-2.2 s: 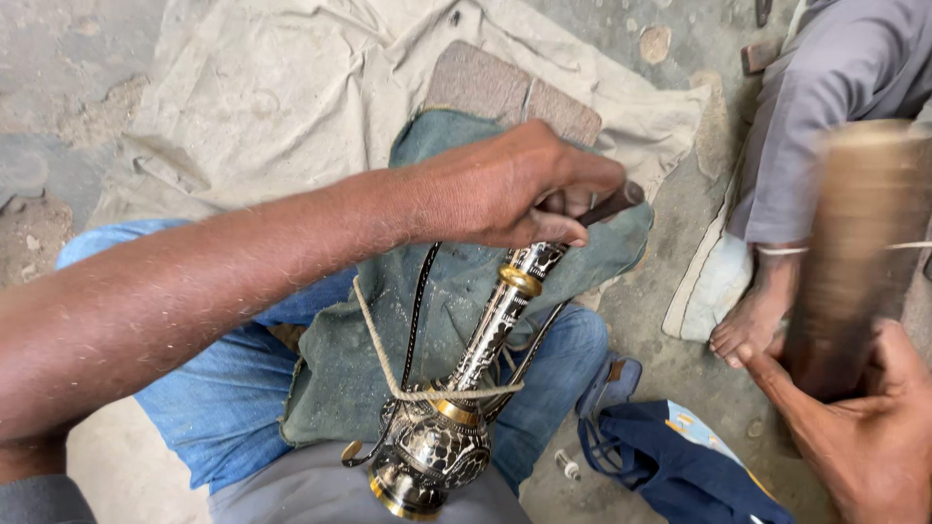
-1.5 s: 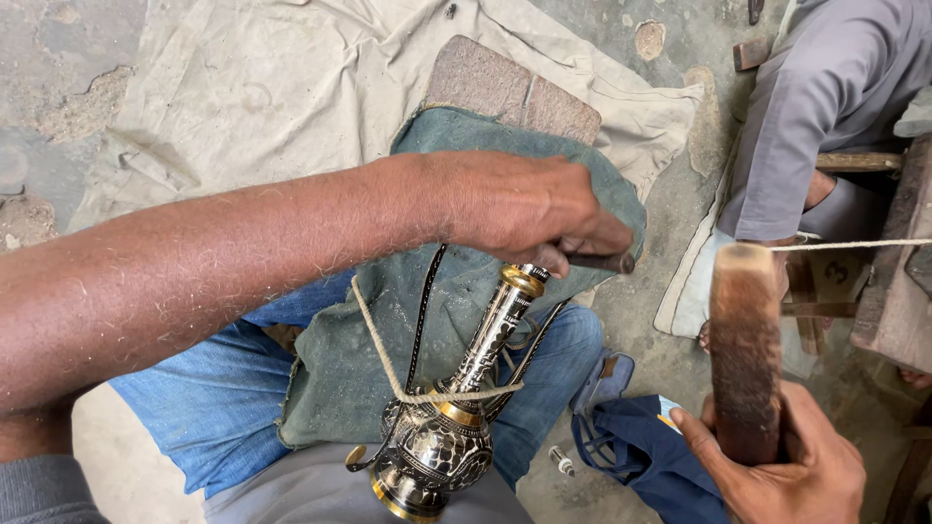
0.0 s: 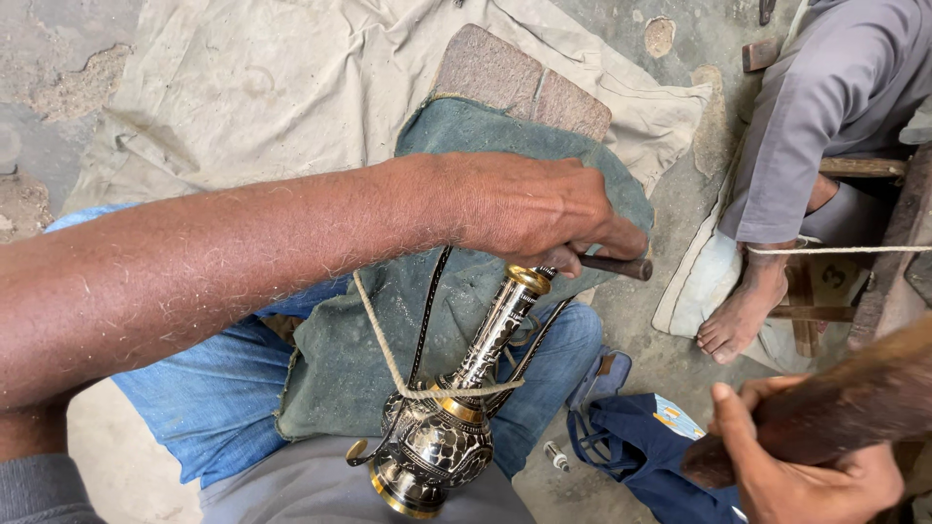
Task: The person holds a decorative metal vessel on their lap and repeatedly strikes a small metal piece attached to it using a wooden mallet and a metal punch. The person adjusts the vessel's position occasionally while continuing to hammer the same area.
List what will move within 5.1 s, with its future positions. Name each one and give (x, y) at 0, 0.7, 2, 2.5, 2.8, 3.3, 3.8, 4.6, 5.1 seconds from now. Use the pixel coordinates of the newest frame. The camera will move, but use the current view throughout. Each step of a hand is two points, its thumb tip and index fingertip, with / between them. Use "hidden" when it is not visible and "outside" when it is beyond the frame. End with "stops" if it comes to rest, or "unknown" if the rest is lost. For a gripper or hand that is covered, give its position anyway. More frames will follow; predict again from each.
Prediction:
engraved metal ewer: (465, 396) (465, 396) (465, 396) (465, 396) (465, 396) (465, 396) (451, 384) (434, 371) (417, 362)
wooden mallet stick: (830, 408) (798, 374) (836, 348) (931, 404) (751, 371) (568, 491) hidden hidden hidden
dark metal punch: (609, 265) (614, 267) (624, 248) (623, 243) (582, 218) (504, 484) (393, 351) (343, 308) hidden
beige rope loop: (415, 394) (415, 394) (415, 394) (415, 394) (415, 394) (415, 394) (481, 388) (457, 378) (431, 364)
left hand: (571, 284)/(625, 253) (575, 285)/(623, 259) (592, 268)/(647, 229) (588, 273)/(635, 230) (593, 287)/(605, 242) (513, 488)/(519, 464) (413, 371)/(405, 354) (376, 327)/(373, 316) outside
right hand: (725, 387)/(749, 399) (701, 406)/(731, 395) (701, 390)/(742, 362) (759, 361)/(805, 348) (647, 383)/(678, 346) (516, 394)/(532, 362) (490, 402)/(514, 349) (470, 415)/(471, 363) (472, 414)/(480, 359)

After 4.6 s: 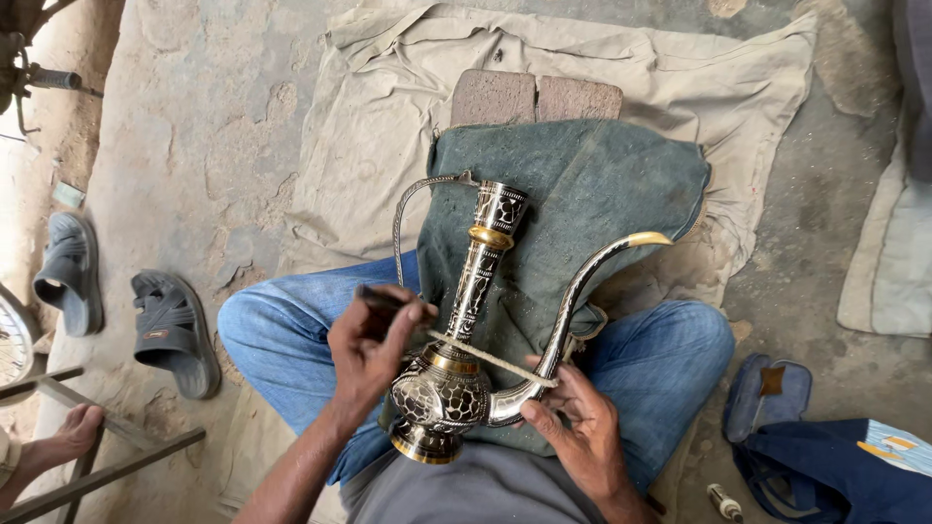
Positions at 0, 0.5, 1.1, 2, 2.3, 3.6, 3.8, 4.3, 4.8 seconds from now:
engraved metal ewer: (456, 346) (458, 347) (460, 341) (487, 310) (511, 290) (580, 280) (578, 308) (556, 310) (556, 302)
dark metal punch: (384, 303) hidden hidden (409, 284) (404, 283) (502, 523) hidden hidden hidden
beige rope loop: (481, 354) (470, 347) (471, 341) (494, 318) (520, 316) (447, 379) (441, 378) (453, 356) (461, 373)
left hand: (414, 317)/(411, 308) outside outside/(506, 508) (431, 264)/(407, 292) (460, 298)/(432, 282) (508, 499)/(546, 474) (518, 488)/(556, 462) (581, 432)/(594, 410) (582, 471)/(575, 460)
right hand: (526, 405)/(532, 358) (533, 405)/(545, 355) (539, 400)/(550, 346) (544, 377)/(548, 337) (559, 377)/(561, 363) (612, 263)/(603, 246) (611, 295)/(594, 266) (568, 306)/(549, 288) (631, 372)/(614, 345)

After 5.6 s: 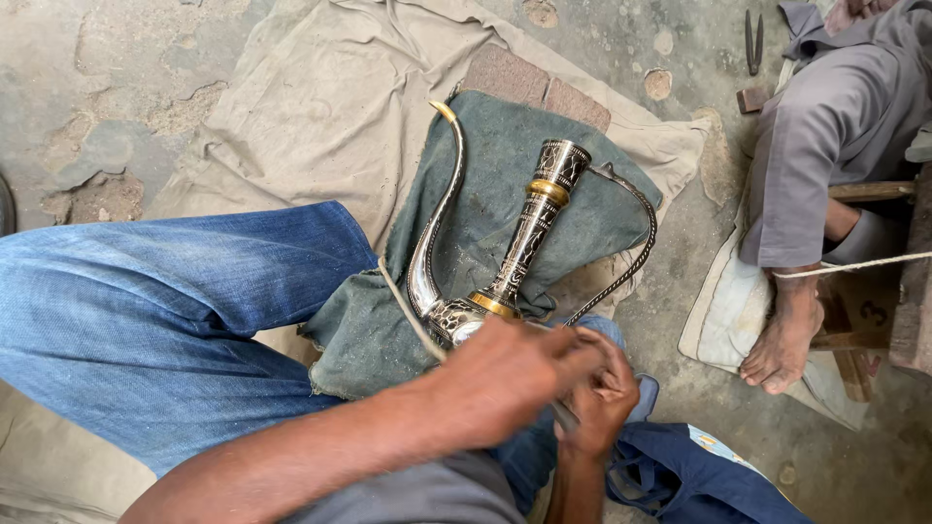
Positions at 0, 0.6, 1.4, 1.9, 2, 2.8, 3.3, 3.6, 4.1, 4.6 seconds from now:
engraved metal ewer: (498, 294) (502, 304) (485, 377) (474, 361) stops
wooden mallet stick: hidden hidden hidden hidden hidden (549, 379) (796, 315) (855, 261) (728, 225) (808, 198)
dark metal punch: hidden (413, 266) (401, 366) (428, 234) (426, 230) (428, 148) (594, 181) (602, 194) stops
beige rope loop: (427, 341) (485, 296) (447, 363) (436, 341) stops
left hand: (537, 390)/(581, 357) (431, 291)/(428, 228) (434, 373)/(439, 312) (425, 243)/(447, 230) (433, 224)/(452, 200) (462, 177)/(457, 143) (586, 221)/(609, 172) (585, 222)/(612, 172) (586, 218)/(612, 175) (593, 220)/(620, 177)
right hand: (571, 360)/(583, 332) (542, 378)/(530, 387) (500, 432)/(484, 423) (563, 345)/(559, 343) (539, 323)/(538, 319) (537, 400)/(544, 374) (669, 357)/(705, 332) (742, 314)/(771, 291) (745, 287)/(755, 240) (736, 293)/(748, 246)

